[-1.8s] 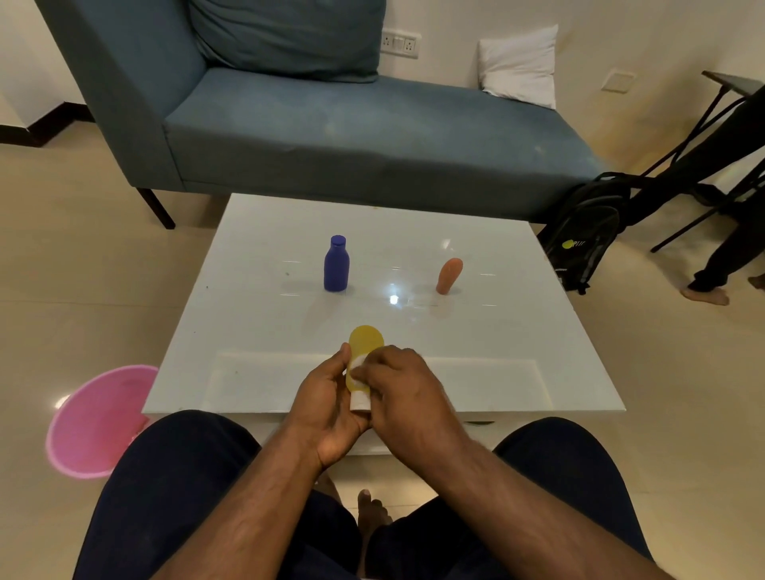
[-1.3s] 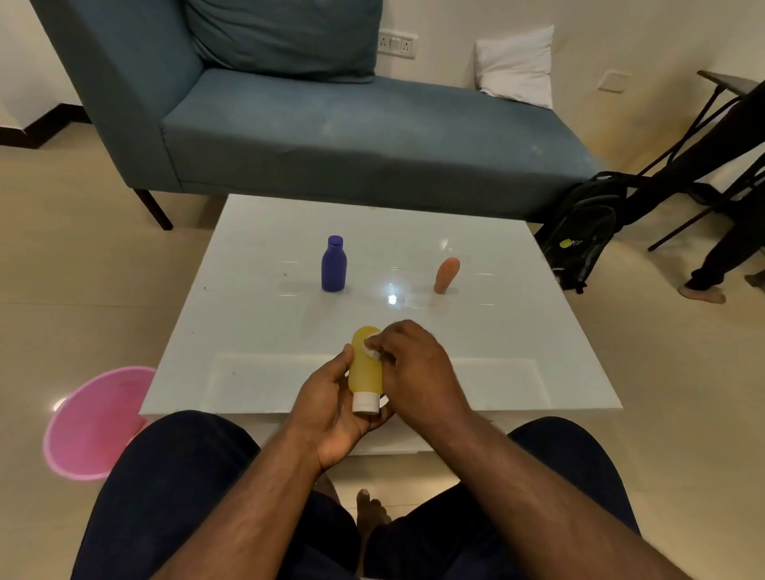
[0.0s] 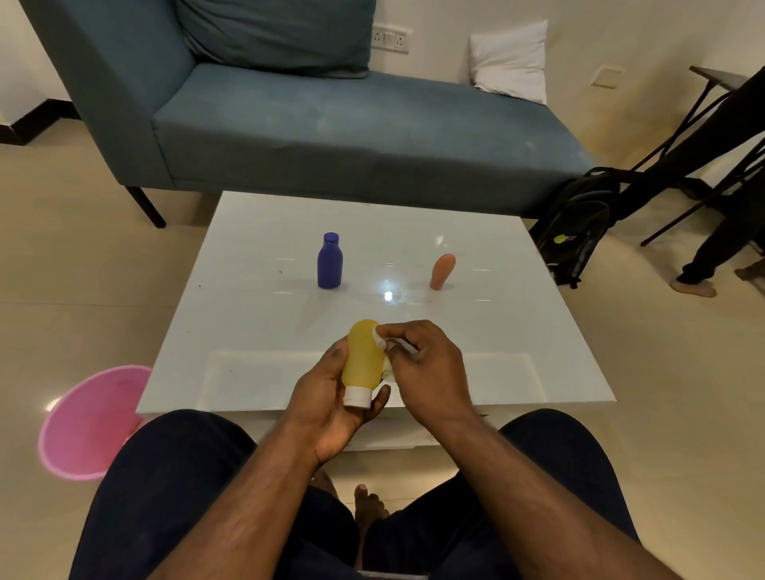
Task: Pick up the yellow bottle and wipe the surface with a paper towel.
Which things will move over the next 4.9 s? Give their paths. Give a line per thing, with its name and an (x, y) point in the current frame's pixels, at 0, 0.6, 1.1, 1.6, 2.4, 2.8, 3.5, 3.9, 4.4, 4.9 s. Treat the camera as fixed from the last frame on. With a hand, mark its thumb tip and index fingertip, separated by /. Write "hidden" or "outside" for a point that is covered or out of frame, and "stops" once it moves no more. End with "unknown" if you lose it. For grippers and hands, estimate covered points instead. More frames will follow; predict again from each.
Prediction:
yellow bottle with white cap: (362, 361) (355, 370) (356, 373) (346, 372) (328, 374) (334, 360) (359, 382) (353, 387) (352, 378) (346, 378)
folded white paper towel: (382, 338) (360, 353) (361, 344) (363, 363) (344, 369) (345, 377) (367, 340) (351, 343) (356, 342) (345, 371)
left hand: (348, 343)/(367, 338) (353, 334)/(384, 347) (350, 341)/(378, 355) (327, 337)/(352, 338) (319, 348)/(347, 360) (320, 341)/(344, 343) (330, 335)/(369, 360) (325, 334)/(367, 361) (329, 332)/(371, 351) (324, 336)/(373, 352)
right hand: (393, 345)/(377, 331) (373, 358)/(356, 344) (375, 349)/(361, 337) (379, 356)/(362, 345) (357, 385)/(347, 369) (360, 379)/(343, 369) (365, 348)/(358, 325) (360, 353)/(347, 329) (365, 352)/(355, 334) (359, 385)/(346, 362)

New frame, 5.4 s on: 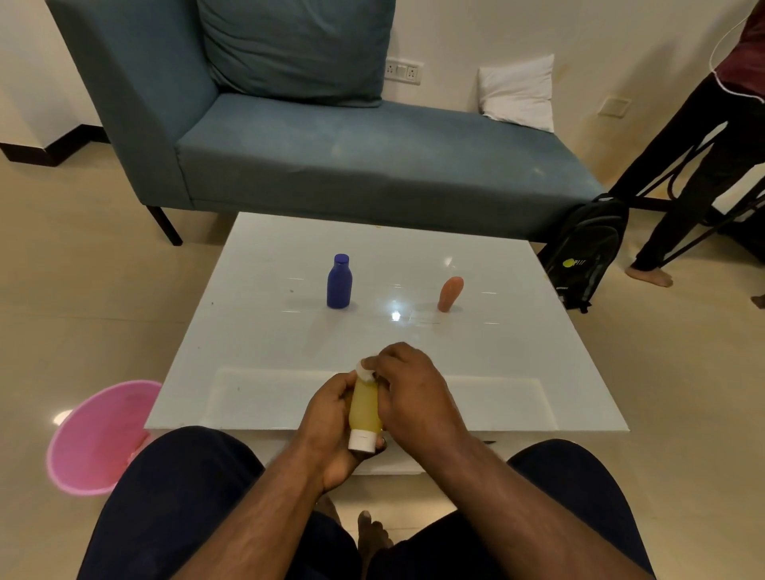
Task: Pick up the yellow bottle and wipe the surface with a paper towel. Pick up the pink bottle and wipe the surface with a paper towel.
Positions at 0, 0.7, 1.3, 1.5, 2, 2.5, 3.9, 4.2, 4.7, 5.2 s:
yellow bottle with white cap: (365, 409) (364, 405) (368, 401) (372, 396) (398, 368) (395, 311) (395, 291) stops
folded white paper towel: (366, 370) (357, 393) (392, 404) (380, 399) (408, 351) (420, 340) (422, 345) (424, 347) (438, 348) (437, 352)
left hand: (362, 378)/(388, 384) (357, 369)/(390, 376) (367, 380)/(371, 377) (372, 377)/(379, 378) (399, 363)/(400, 356) (395, 315)/(391, 302) (391, 300)/(391, 279) (409, 305)/(412, 281) (446, 312)/(433, 291) (453, 301)/(443, 296)
right hand: (369, 380)/(364, 353) (366, 407)/(355, 381) (406, 410)/(391, 393) (393, 407)/(380, 391) (411, 360)/(405, 348) (424, 344)/(421, 334) (425, 350)/(421, 342) (427, 352)/(422, 342) (439, 351)/(440, 341) (435, 355)/(435, 344)

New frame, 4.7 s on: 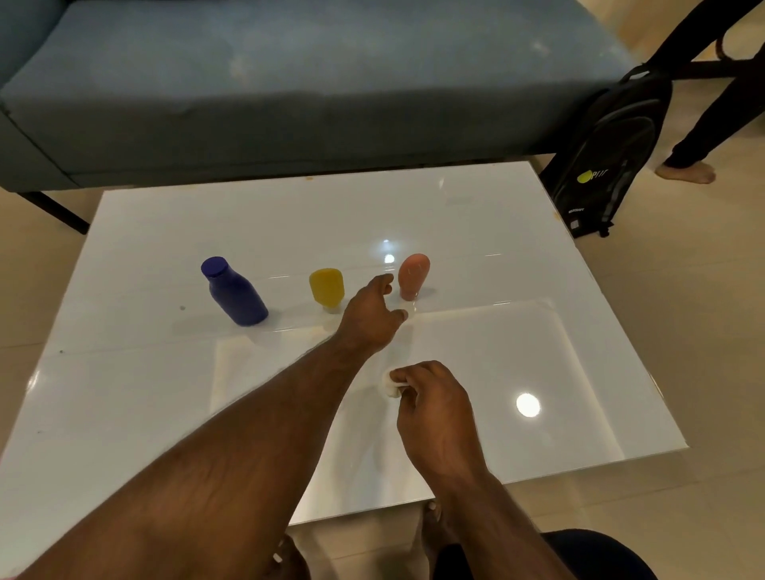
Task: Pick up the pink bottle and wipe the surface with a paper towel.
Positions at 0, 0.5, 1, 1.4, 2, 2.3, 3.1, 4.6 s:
pink bottle: (412, 276) (413, 274) (330, 376) outside outside outside outside outside
folded white paper towel: (392, 384) (395, 384) (387, 398) (304, 519) outside outside outside outside
left hand: (408, 310)/(388, 276) (418, 289)/(405, 280) (319, 416)/(319, 381) outside/(232, 563) outside outside outside outside
right hand: (394, 390)/(395, 370) (391, 392)/(392, 371) (398, 410)/(381, 394) (312, 507)/(269, 498) outside outside outside outside

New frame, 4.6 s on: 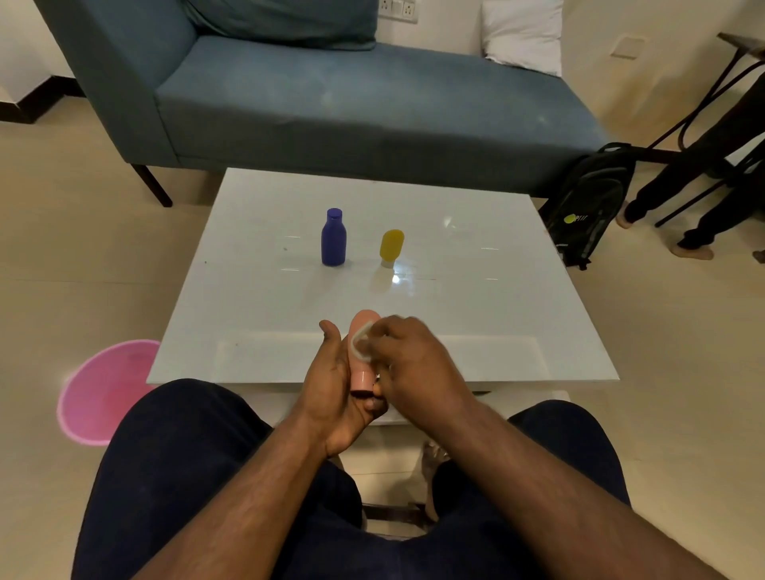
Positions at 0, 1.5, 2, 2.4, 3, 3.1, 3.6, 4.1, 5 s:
folded white paper towel: (362, 342) (365, 336) (367, 329) (376, 326) (359, 349) (370, 332) (371, 324) (359, 348) (368, 324)
left hand: (334, 320)/(397, 336) (348, 328)/(388, 338) (359, 331)/(392, 344) (355, 330)/(393, 342) (349, 332)/(388, 340) (350, 332)/(386, 340) (351, 333)/(387, 338) (347, 332)/(388, 340) (358, 331)/(389, 342)
right hand: (372, 381)/(357, 352) (372, 357)/(361, 333) (377, 338)/(369, 317) (379, 341)/(372, 319) (368, 365)/(355, 345) (378, 345)/(366, 329) (370, 344)/(361, 324) (366, 369)/(353, 350) (371, 336)/(362, 314)

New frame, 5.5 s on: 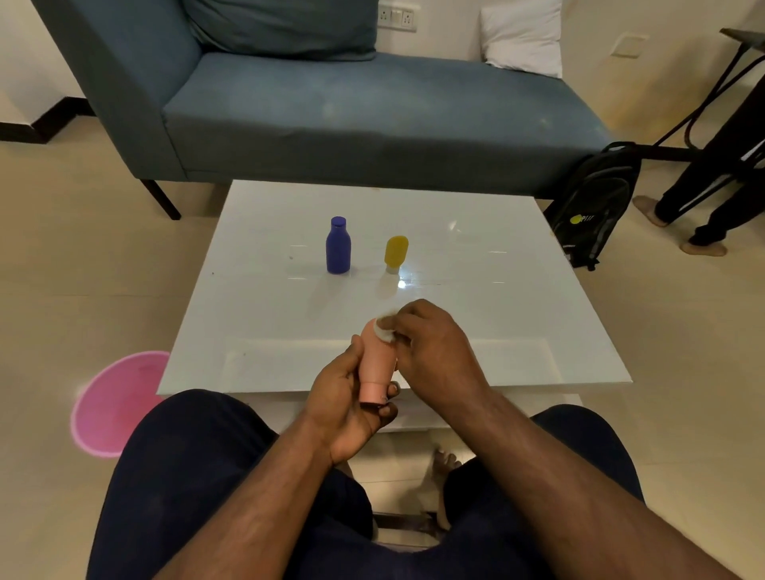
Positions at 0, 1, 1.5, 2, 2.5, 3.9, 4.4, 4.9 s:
pink bottle: (377, 361) (365, 355) (367, 355) (365, 358) (360, 359) (360, 371) (364, 369) (358, 366)
folded white paper towel: (384, 329) (374, 351) (379, 337) (372, 339) (361, 350) (361, 340) (371, 325) (372, 344)
left hand: (362, 338)/(397, 349) (350, 340)/(389, 346) (353, 339)/(386, 343) (359, 340)/(375, 324) (367, 331)/(393, 333) (354, 330)/(389, 349) (353, 335)/(384, 356) (347, 333)/(379, 353)
right hand: (393, 338)/(384, 320) (386, 359)/(373, 350) (390, 348)/(375, 339) (385, 346)/(369, 337) (376, 358)/(358, 348) (368, 352)/(357, 338) (376, 332)/(367, 314) (387, 347)/(370, 339)

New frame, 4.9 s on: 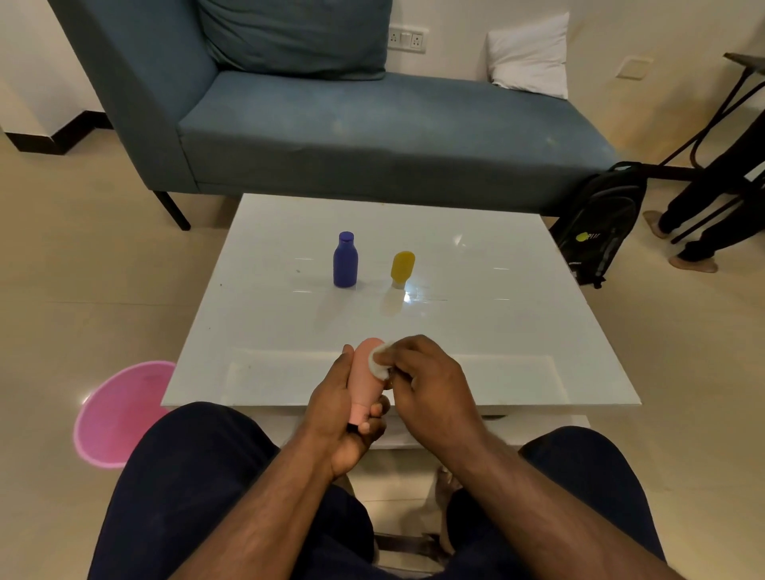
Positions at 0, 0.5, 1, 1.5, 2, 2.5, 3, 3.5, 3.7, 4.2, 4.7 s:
folded white paper towel: (379, 361) (380, 355) (374, 360) (358, 387) (360, 403) (365, 379) (382, 354) (372, 357) (361, 380) (364, 357) (380, 336)
left hand: (354, 349)/(385, 370) (356, 352)/(387, 370) (348, 346)/(390, 359) (337, 344)/(375, 343) (340, 346)/(374, 344) (352, 347)/(388, 351) (353, 347)/(389, 356) (348, 349)/(379, 357) (355, 351)/(369, 356) (363, 343)/(385, 353) (358, 337)/(384, 357)
right hand: (394, 365)/(377, 356) (395, 362)/(379, 352) (389, 368)/(372, 358) (372, 397)/(355, 385) (378, 419)/(358, 401) (377, 394)/(360, 377) (391, 360)/(377, 347) (385, 362)/(368, 351) (374, 387)/(356, 378) (375, 355)/(363, 344) (394, 339)/(376, 327)

